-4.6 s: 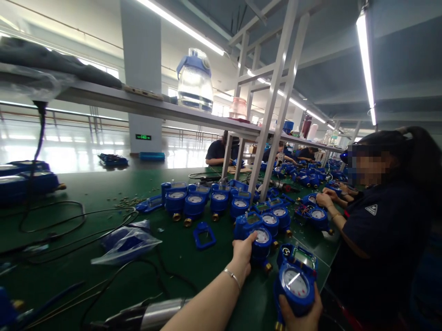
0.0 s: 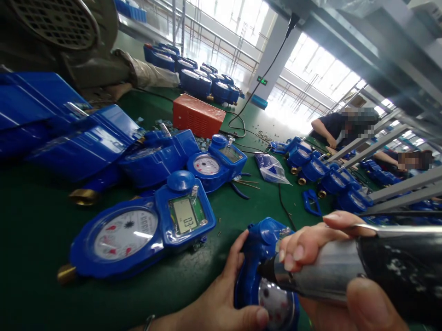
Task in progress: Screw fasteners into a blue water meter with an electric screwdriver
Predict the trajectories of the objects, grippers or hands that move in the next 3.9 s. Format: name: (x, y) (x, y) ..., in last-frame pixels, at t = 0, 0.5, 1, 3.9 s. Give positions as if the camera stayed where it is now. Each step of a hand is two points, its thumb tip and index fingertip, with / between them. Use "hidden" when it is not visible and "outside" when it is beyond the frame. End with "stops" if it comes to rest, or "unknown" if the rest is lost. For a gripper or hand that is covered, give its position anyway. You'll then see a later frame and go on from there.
blue water meter: (266, 271) (265, 270) (265, 270) (275, 275)
silver and black electric screwdriver: (349, 267) (343, 250) (338, 256) (428, 310)
left hand: (264, 320)/(249, 233) (264, 319)/(247, 236) (264, 317)/(246, 236) (268, 302)/(248, 236)
right hand: (367, 286)/(337, 227) (356, 273)/(326, 218) (346, 278)/(317, 218) outside

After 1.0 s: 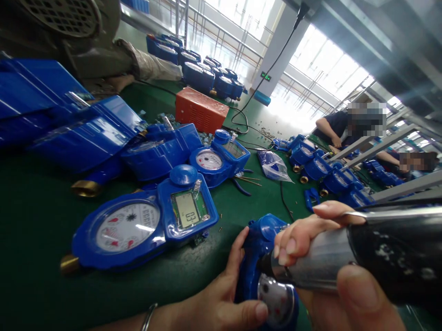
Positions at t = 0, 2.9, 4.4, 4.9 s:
blue water meter: (266, 267) (276, 271) (277, 266) hidden
silver and black electric screwdriver: (349, 256) (439, 314) (395, 282) (390, 280)
left hand: (265, 313)/(247, 232) (269, 299)/(249, 232) (267, 287)/(247, 234) unknown
right hand: (360, 279)/(325, 216) outside (434, 282)/(405, 252) (415, 266)/(383, 276)

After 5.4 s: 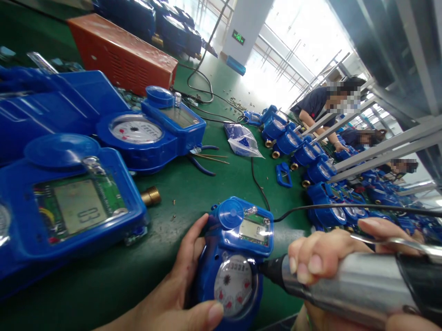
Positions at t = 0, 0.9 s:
silver and black electric screwdriver: (356, 280) (358, 296)

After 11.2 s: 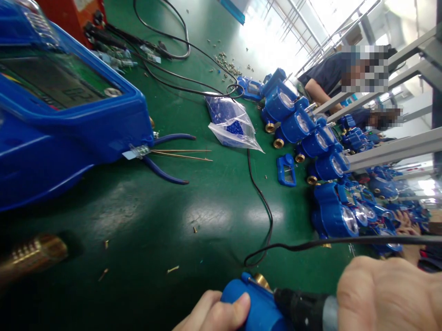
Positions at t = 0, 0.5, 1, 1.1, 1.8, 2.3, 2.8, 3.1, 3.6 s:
blue water meter: hidden hidden outside outside outside (197, 281) (202, 299) (204, 286) outside
silver and black electric screwdriver: hidden hidden (238, 155) (232, 164) (253, 180) stops

